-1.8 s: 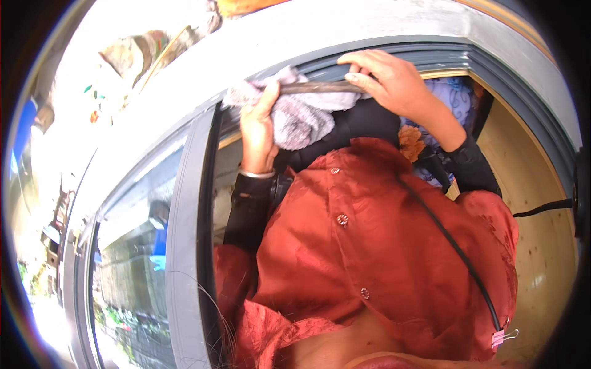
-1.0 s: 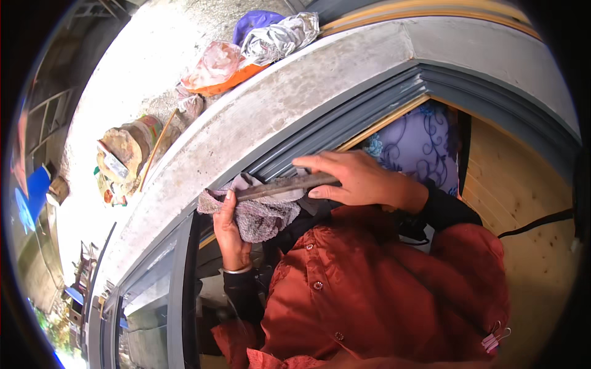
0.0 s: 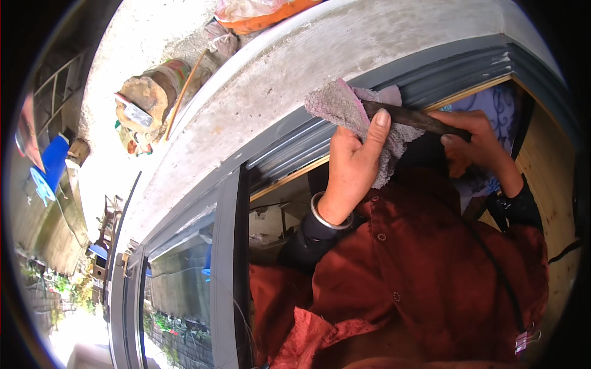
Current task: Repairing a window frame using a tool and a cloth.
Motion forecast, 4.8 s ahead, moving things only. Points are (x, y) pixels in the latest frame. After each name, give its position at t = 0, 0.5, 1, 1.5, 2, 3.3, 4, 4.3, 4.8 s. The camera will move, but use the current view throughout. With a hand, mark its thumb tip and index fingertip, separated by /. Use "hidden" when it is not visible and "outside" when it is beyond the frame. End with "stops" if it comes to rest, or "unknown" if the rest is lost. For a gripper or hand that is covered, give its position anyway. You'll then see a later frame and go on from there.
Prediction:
grey-lilac cloth: (365, 120) (380, 108) (364, 91) (349, 143) (355, 151) (403, 125) (438, 115) (409, 130) (329, 152)
long flat metal file: (416, 119) (431, 112) (427, 113) (400, 141) (386, 143) (424, 88) (469, 86) (443, 75) (333, 117)
left hand: (384, 114)/(391, 117) (402, 103)/(408, 102) (397, 121)/(383, 96) (354, 134)/(374, 136) (328, 125)/(363, 120) (380, 97)/(413, 96) (421, 79)/(447, 85) (391, 97)/(422, 101) (296, 127)/(339, 121)
right hand: (445, 139)/(430, 115) (457, 136)/(447, 110) (440, 131)/(430, 107) (431, 158)/(421, 134) (438, 156)/(421, 133) (476, 82)/(458, 66) (514, 82)/(506, 68) (501, 70)/(490, 56) (379, 104)/(372, 86)

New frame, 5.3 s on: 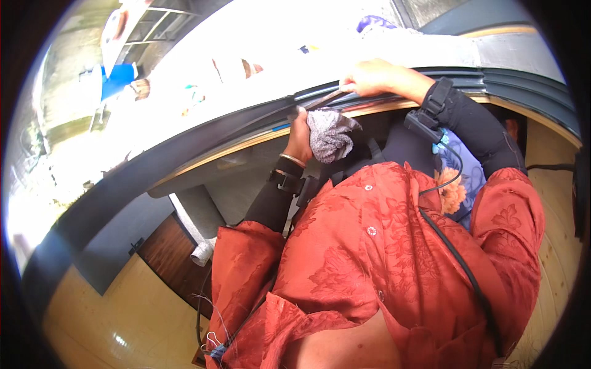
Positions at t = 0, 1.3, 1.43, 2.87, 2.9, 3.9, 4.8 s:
grey-lilac cloth: (329, 132) (320, 124) (350, 121) (422, 48) (422, 48) (386, 45) (388, 58)
long flat metal file: (328, 98) (343, 110) (378, 113) (439, 103) (439, 104) (420, 95) (422, 86)
left hand: (303, 107)/(326, 109) (304, 108)/(309, 128) (348, 104)/(340, 129) (413, 31)/(411, 30) (411, 31)/(410, 30) (382, 30)/(382, 27) (378, 48)/(375, 51)
right hand: (345, 88)/(348, 86) (358, 111)/(354, 113) (398, 115)/(401, 125) (448, 108)/(429, 107) (448, 107)/(429, 106) (433, 103)/(417, 106) (443, 104)/(440, 103)

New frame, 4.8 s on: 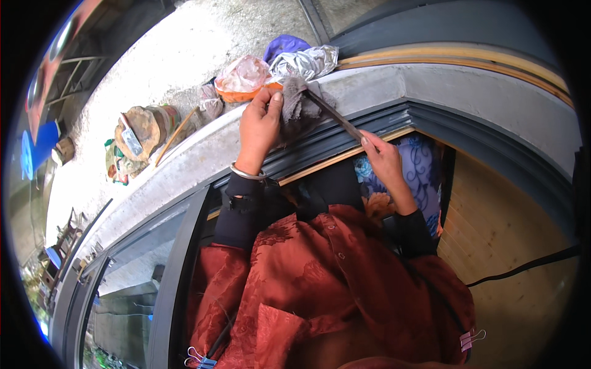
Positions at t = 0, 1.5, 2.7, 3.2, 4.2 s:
grey-lilac cloth: (297, 106) (285, 108) (305, 101) (324, 110) (376, 172)
long flat metal file: (339, 118) (333, 141) (327, 151) (329, 145) (398, 159)
left hand: (284, 97)/(281, 97) (262, 93)/(262, 82) (284, 97)/(288, 84) (312, 100)/(322, 103) (371, 141)/(393, 149)
right hand: (365, 138)/(361, 132) (357, 162)/(340, 159) (352, 161)/(338, 171) (352, 161)/(337, 178) (425, 175)/(418, 159)

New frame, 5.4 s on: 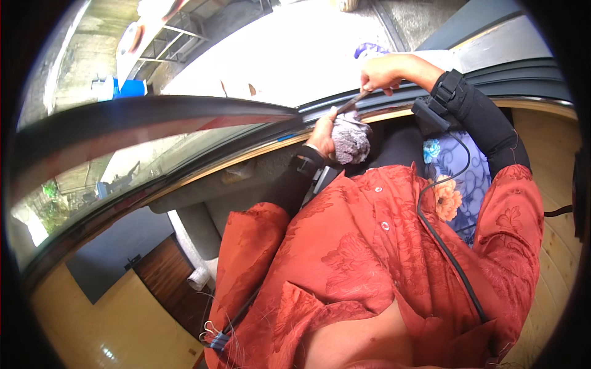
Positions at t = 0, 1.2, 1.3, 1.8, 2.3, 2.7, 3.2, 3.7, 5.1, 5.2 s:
grey-lilac cloth: (350, 137) (306, 143) (301, 145) (267, 151) (348, 137) (334, 138) (329, 136) (271, 153) (387, 75) (388, 75)
long flat metal file: (353, 101) (296, 127) (286, 131) (268, 139) (351, 123) (342, 119) (326, 116) (260, 139) (404, 100) (405, 99)
left hand: (335, 107)/(353, 111) (278, 122)/(285, 123) (270, 126)/(278, 126) (250, 136)/(258, 140) (332, 112)/(341, 123) (321, 111)/(330, 119) (310, 110)/(317, 117) (248, 133)/(258, 141) (383, 47)/(380, 44) (383, 47)/(381, 44)
right hand: (370, 89)/(366, 91) (306, 124)/(307, 122) (297, 128)/(297, 126) (281, 139)/(280, 136) (370, 127)/(369, 122) (357, 122)/(358, 117) (341, 117)/(342, 113) (273, 137)/(274, 133) (415, 110)/(398, 116) (415, 110)/(399, 116)

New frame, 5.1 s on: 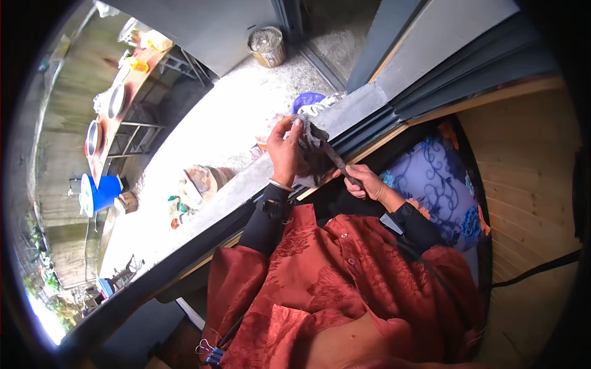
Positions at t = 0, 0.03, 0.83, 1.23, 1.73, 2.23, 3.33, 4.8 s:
grey-lilac cloth: (311, 148) (312, 146) (302, 148) (304, 144) (305, 142) (309, 147) (288, 135) (409, 162)
long flat metal file: (336, 160) (337, 158) (330, 150) (329, 144) (323, 128) (338, 128) (340, 162) (417, 143)
left hand: (298, 123)/(296, 118) (299, 122)/(298, 118) (290, 110)/(290, 107) (300, 113)/(299, 110) (291, 118)/(289, 122) (308, 135)/(297, 128) (259, 122)/(260, 118) (391, 128)/(423, 142)
right hand: (349, 166)/(336, 177) (349, 165)/(336, 176) (340, 155)/(330, 164) (335, 150)/(327, 157) (336, 141)/(330, 148) (350, 148)/(344, 153) (348, 168)/(344, 161) (444, 160)/(426, 145)

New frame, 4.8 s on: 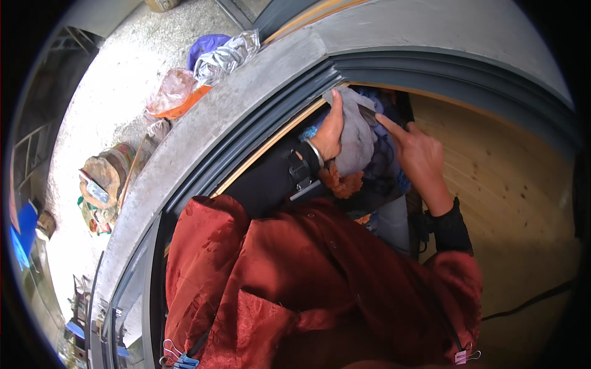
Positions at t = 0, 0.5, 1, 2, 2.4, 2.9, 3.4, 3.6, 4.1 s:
grey-lilac cloth: (354, 131) (342, 121) (323, 134) (284, 158) (235, 195) (315, 139) (349, 112) stops
long flat metal file: (369, 113) (387, 73) (322, 104) (281, 124) (227, 172) (353, 131) (374, 115) (371, 101) (360, 94)
left hand: (334, 89)/(371, 106) (329, 77)/(351, 82) (309, 99)/(333, 103) (258, 128)/(287, 124) (209, 171)/(236, 163) (316, 111)/(330, 122) (338, 79)/(361, 89) stops
right hand: (401, 137)/(382, 118) (360, 102)/(357, 100) (353, 103)/(331, 100) (301, 110)/(282, 111) (250, 159)/(232, 161) (374, 149)/(363, 134) (392, 139)/(383, 118) (392, 119)/(383, 106) (380, 107)/(374, 99)

